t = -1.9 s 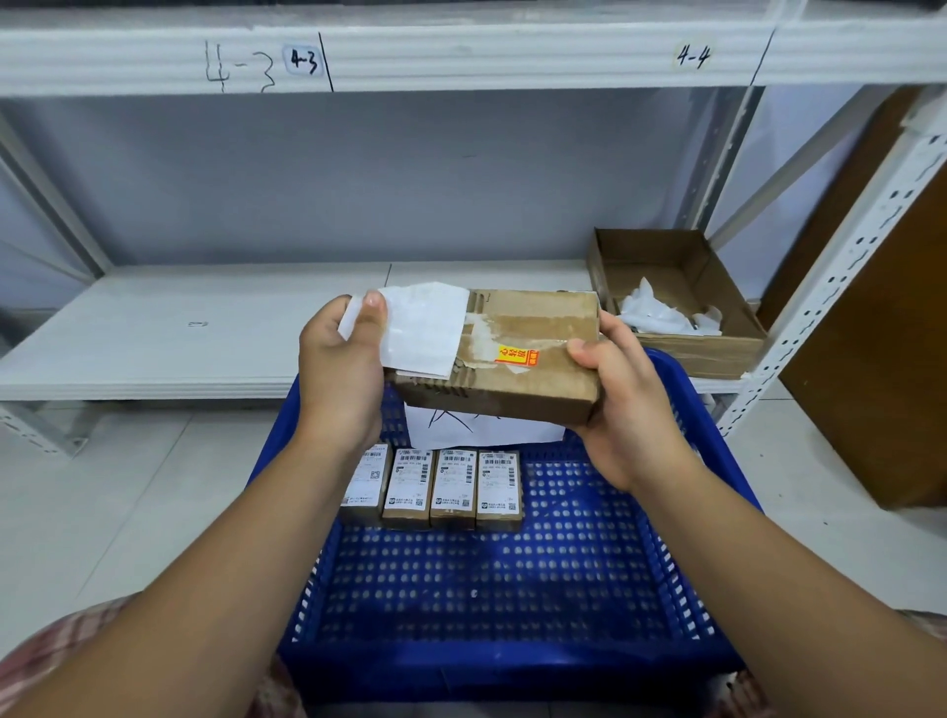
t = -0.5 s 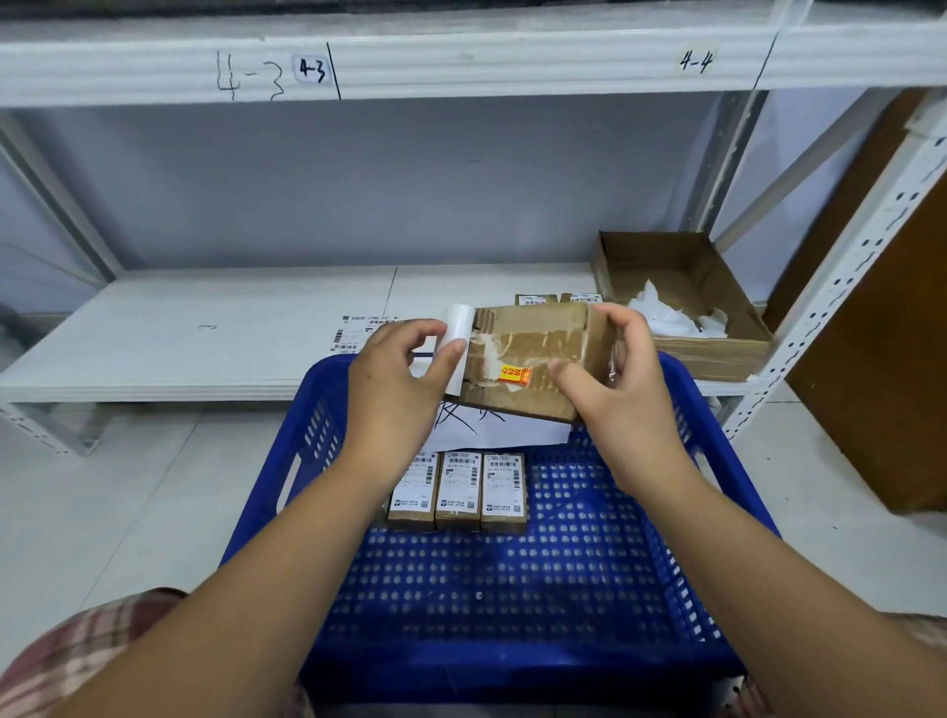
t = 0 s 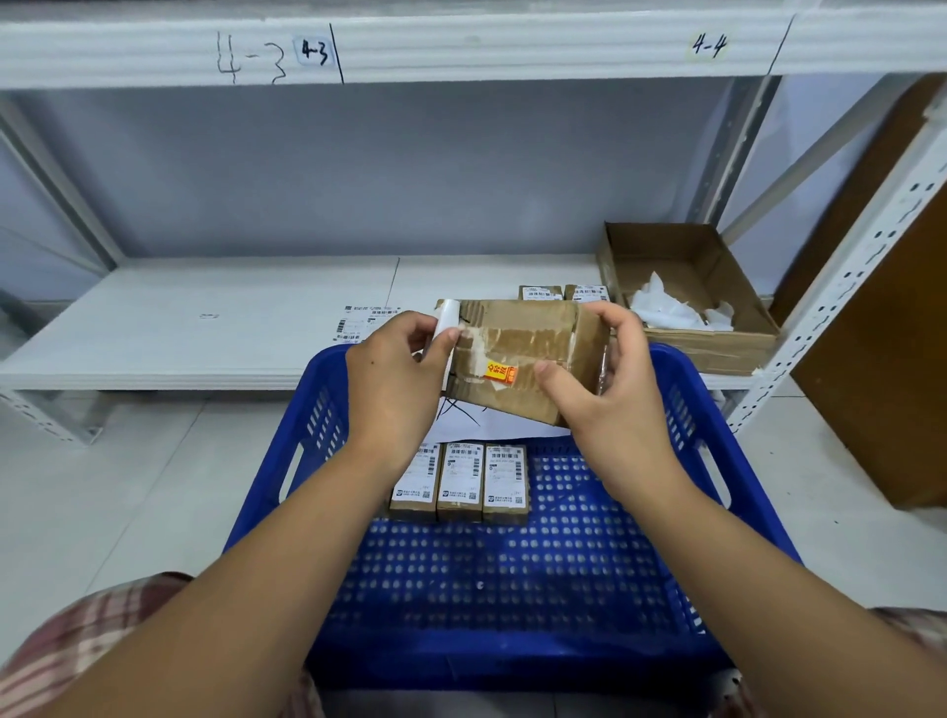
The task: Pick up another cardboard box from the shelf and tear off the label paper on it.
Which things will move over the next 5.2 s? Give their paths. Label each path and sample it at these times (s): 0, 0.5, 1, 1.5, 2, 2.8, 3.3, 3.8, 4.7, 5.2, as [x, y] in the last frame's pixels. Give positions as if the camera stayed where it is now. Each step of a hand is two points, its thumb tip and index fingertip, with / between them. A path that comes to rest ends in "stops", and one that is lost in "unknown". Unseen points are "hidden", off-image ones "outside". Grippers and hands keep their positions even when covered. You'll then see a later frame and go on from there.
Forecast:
brown cardboard box with orange sticker: [521, 360] [522, 355] [519, 348] [527, 345] [538, 340] [550, 374] [535, 360] [516, 373] [508, 373] [559, 339]
torn crumpled white label: [445, 329] [436, 333] [428, 335] [429, 336] [428, 332] [444, 376] [446, 344] [437, 340] [423, 364] [397, 347]
left hand: [450, 322]/[449, 324] [427, 319]/[434, 331] [418, 318]/[417, 329] [413, 319]/[410, 329] [418, 326]/[421, 326] [398, 371]/[417, 369] [451, 347]/[456, 347] [433, 338]/[427, 341] [419, 366]/[421, 360] [370, 348]/[371, 338]
right hand: [532, 360]/[571, 305] [536, 351]/[571, 303] [553, 341]/[582, 295] [574, 338]/[582, 292] [595, 333]/[589, 288] [598, 340]/[620, 309] [565, 352]/[589, 305] [538, 370]/[566, 325] [532, 368]/[554, 319] [619, 335]/[615, 317]

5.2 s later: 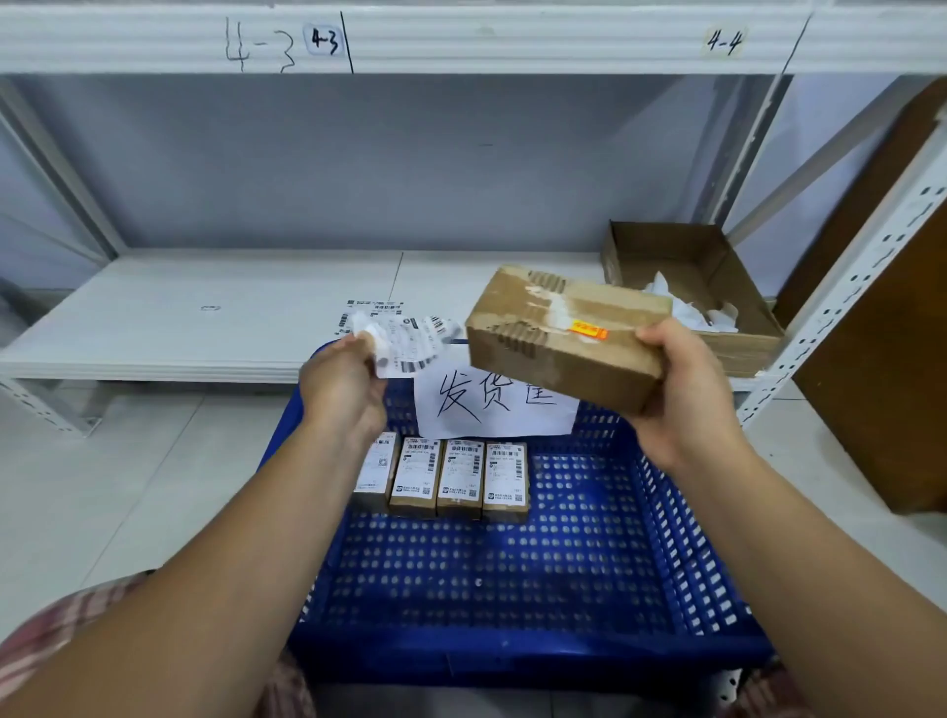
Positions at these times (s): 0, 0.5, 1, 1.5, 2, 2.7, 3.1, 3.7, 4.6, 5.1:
brown cardboard box with orange sticker: [567, 338] [568, 347] [585, 388] [594, 419] [519, 319] [602, 295] [502, 347] [524, 383] [491, 326] [468, 327]
torn crumpled white label: [402, 342] [419, 375] [487, 522] [542, 539] [534, 454] [530, 448] [514, 379] [498, 335] [528, 392] [528, 387]
left hand: [375, 343]/[376, 333] [406, 360]/[407, 351] [508, 489]/[506, 400] [554, 515]/[563, 464] [530, 427]/[531, 386] [521, 427]/[536, 393] [494, 353]/[523, 354] [460, 320]/[528, 361] [546, 392]/[530, 346] [491, 367]/[499, 325]
right hand: [627, 334]/[624, 316] [639, 316]/[651, 292] [638, 298]/[639, 301] [611, 306]/[616, 294] [537, 372]/[545, 333] [578, 344]/[626, 321] [523, 392]/[553, 352] [535, 376]/[553, 367] [541, 373]/[539, 364] [549, 379]/[551, 364]

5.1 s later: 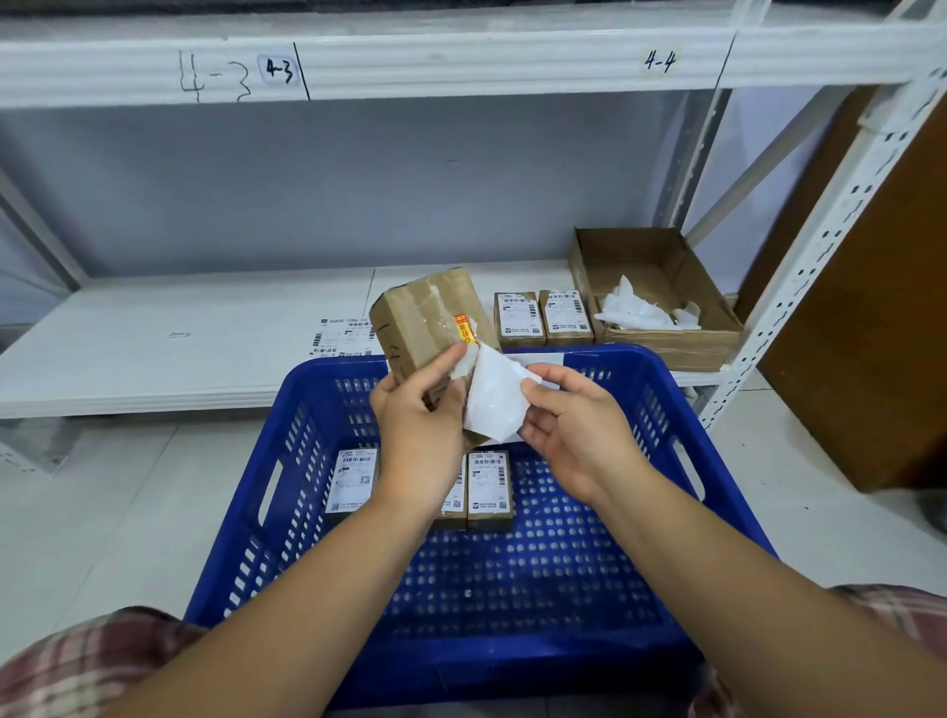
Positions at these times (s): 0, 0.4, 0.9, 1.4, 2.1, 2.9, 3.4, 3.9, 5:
brown cardboard box with orange sticker: [435, 340] [403, 350] [437, 357] [438, 359] [486, 352] [544, 367] [540, 386] [540, 394] [540, 397]
torn crumpled white label: [497, 395] [539, 382] [537, 365] [554, 348] [583, 334] [626, 313] stops
left hand: [460, 377]/[465, 337] [415, 367]/[422, 325] [441, 377]/[455, 337] [440, 378]/[450, 337] [470, 345]/[432, 330] [527, 353]/[517, 348] [522, 370]/[513, 365] [523, 378]/[511, 373] [523, 382]/[511, 374]
right hand: [517, 386]/[517, 372] [555, 360]/[559, 337] [561, 358]/[562, 349] [565, 354]/[570, 337] [597, 338]/[594, 336] [632, 341]/[644, 310] [629, 350]/[635, 339] [642, 329]/[646, 314] [635, 324]/[632, 317]

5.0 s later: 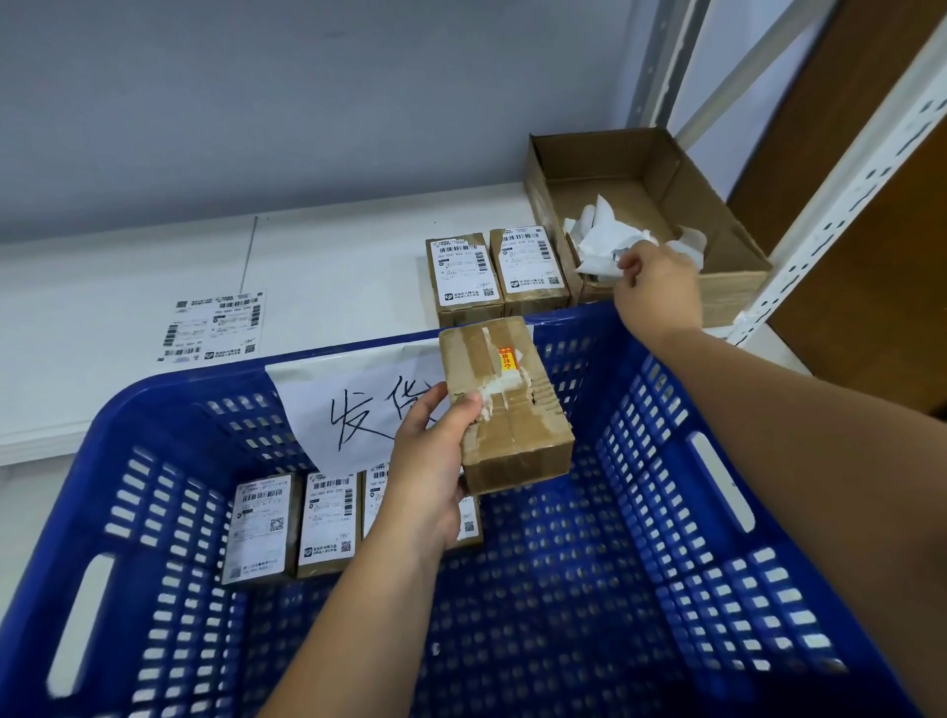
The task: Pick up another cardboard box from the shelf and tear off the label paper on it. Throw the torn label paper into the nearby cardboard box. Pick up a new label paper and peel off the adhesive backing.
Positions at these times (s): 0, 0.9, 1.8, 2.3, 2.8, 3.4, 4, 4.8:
brown cardboard box with orange sticker: [506, 403] [446, 258] [480, 268] stops
flat printed shipping label: [223, 327] [223, 327] [223, 327] [223, 327] [269, 319] [267, 310] [384, 227] [459, 672]
left hand: [478, 392]/[459, 375] [439, 297]/[424, 271] [270, 326]/[276, 321] [262, 355]/[230, 351] [282, 354]/[254, 348] [252, 341]/[264, 348] [379, 300]/[379, 307] [278, 668]/[306, 640]
right hand: [634, 274]/[626, 262] [467, 274]/[480, 260] [388, 336]/[369, 313] [372, 366]/[364, 328] [383, 373]/[365, 330] [387, 380]/[370, 337] [377, 252]/[365, 269] [483, 543]/[407, 578]

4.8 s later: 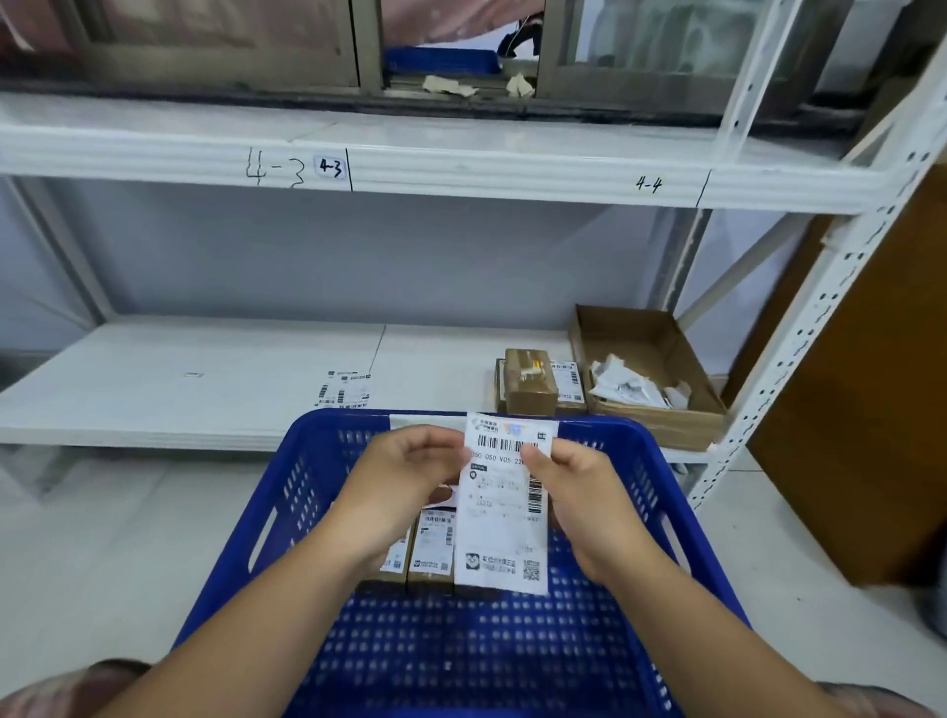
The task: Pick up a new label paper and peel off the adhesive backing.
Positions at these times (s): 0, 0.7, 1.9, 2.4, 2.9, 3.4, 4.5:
flat printed shipping label: [505, 502] [500, 499] [521, 526] [524, 522] [522, 527] [525, 535] [486, 458]
left hand: [467, 454]/[474, 449] [449, 442]/[464, 451] [487, 498]/[494, 512] [472, 484]/[484, 499] [464, 493]/[481, 503] [475, 520]/[484, 514] [433, 447]/[443, 449]
right hand: [522, 446]/[499, 448] [514, 439]/[495, 451] [498, 459]/[487, 472] [510, 452]/[504, 469] [508, 452]/[500, 468] [498, 461]/[485, 467] [522, 451]/[505, 453]

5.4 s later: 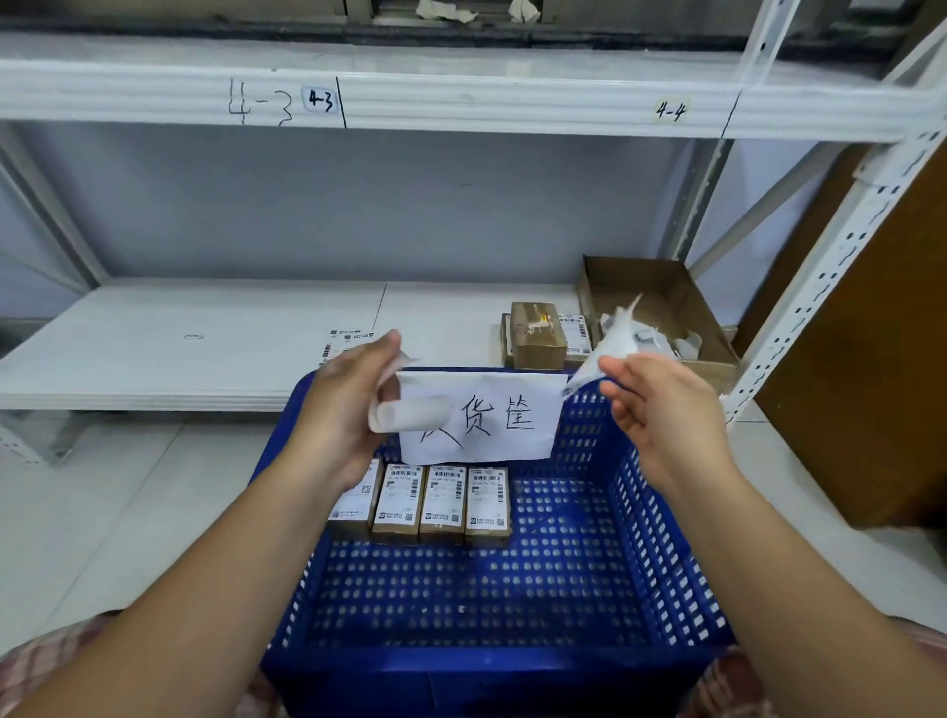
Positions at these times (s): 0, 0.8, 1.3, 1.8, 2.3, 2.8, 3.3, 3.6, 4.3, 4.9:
flat printed shipping label: [607, 351] [467, 336] [436, 373] [456, 332] [525, 332] [543, 363] [547, 371] [552, 375] [545, 388] [524, 375]
curled white backing paper: [405, 412] [474, 456] [469, 511] [569, 377] [640, 328] [637, 334] [648, 337] [640, 337] [632, 333] [624, 330]
left hand: [401, 332]/[409, 359] [465, 397]/[476, 402] [428, 386]/[435, 412] [449, 378]/[447, 367] [492, 350]/[492, 340] [511, 359]/[517, 348] [513, 365]/[520, 352] [518, 369]/[525, 357] [509, 363]/[502, 342] [493, 335]/[481, 324]
right hand: [631, 353]/[625, 346] [480, 427]/[485, 382] [490, 470]/[484, 464] [615, 386]/[616, 373] [676, 356]/[673, 341] [635, 363]/[652, 354] [661, 354]/[664, 347] [672, 342]/[670, 334] [595, 317]/[589, 318] [531, 368]/[527, 364]

